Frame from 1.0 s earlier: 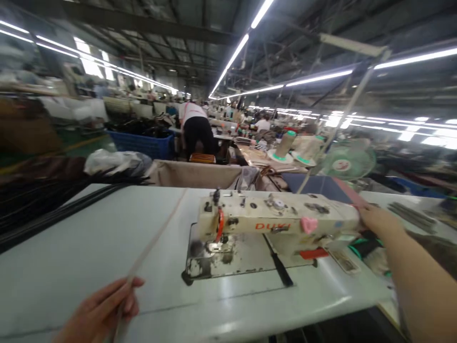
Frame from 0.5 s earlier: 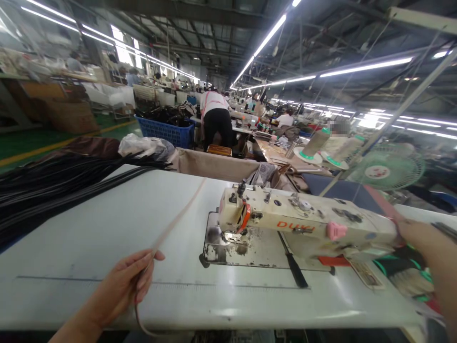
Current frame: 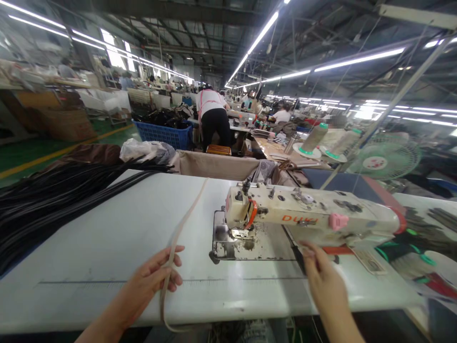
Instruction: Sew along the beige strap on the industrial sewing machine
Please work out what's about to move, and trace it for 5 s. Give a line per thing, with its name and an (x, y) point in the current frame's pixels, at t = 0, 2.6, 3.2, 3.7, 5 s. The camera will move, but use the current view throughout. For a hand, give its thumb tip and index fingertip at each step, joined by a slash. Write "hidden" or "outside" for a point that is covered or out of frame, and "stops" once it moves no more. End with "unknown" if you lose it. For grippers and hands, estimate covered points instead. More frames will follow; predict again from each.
beige strap: (171, 255) (129, 276) (148, 281) (157, 281) (152, 293)
pink thread snips: (298, 247) (188, 297) (162, 296) (164, 293) (164, 300)
left hand: (175, 263)/(182, 249) (119, 296)/(132, 278) (145, 298)/(154, 283) (154, 302)/(162, 291) (148, 305)/(161, 296)
right hand: (305, 250)/(306, 243) (192, 306)/(192, 304) (170, 300)/(170, 300) (173, 296)/(174, 296) (171, 302)/(174, 307)

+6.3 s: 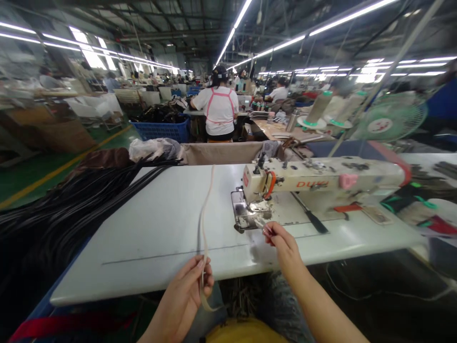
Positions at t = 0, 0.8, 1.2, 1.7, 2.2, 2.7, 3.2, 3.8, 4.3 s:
beige strap: (205, 250) (242, 231) (251, 232) (257, 229) (260, 225) (254, 224) (254, 226) stops
pink thread snips: (264, 229) (308, 196) stops
left hand: (208, 260)/(210, 260) (242, 238)/(249, 240) (253, 272)/(253, 239) (231, 226)/(225, 208) (228, 222)/(217, 206) (244, 225)/(239, 207) (245, 224)/(247, 211) stops
right hand: (270, 232)/(268, 238) (251, 264)/(243, 254) (261, 247)/(250, 237) (261, 240)/(253, 231) (263, 239)/(255, 230) (256, 235)/(250, 226) (255, 231)/(251, 220) stops

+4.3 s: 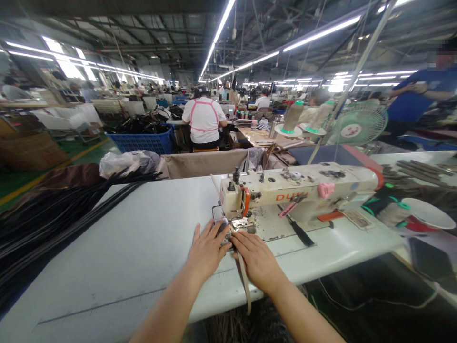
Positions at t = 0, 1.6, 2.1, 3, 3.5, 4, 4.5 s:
beige strap: (237, 248) hidden hidden (237, 255) (216, 229) (215, 240) (207, 263)

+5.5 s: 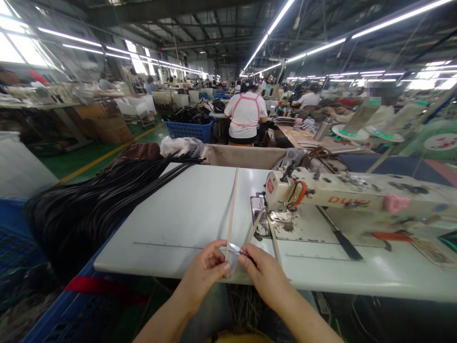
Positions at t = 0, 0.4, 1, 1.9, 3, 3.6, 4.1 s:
beige strap: (230, 250) (224, 252) (232, 256) (277, 254) (277, 254) (275, 261) (286, 271)
pink thread snips: (238, 251) (241, 249) (240, 257) (284, 239) (347, 215) stops
left hand: (232, 262)/(228, 244) (229, 262)/(223, 249) (234, 262)/(236, 254) (201, 203)/(194, 197) (228, 239)/(228, 235) (278, 338)/(281, 305) outside
right hand: (240, 256)/(244, 265) (241, 251)/(246, 264) (242, 256)/(247, 269) (288, 248)/(283, 248) (350, 183)/(347, 173) (307, 247)/(290, 237) (276, 243)/(267, 232)

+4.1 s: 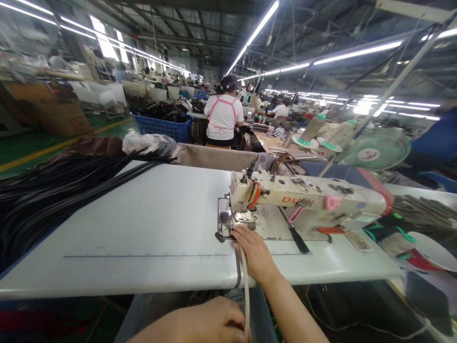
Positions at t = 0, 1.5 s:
beige strap: (245, 270) (244, 260)

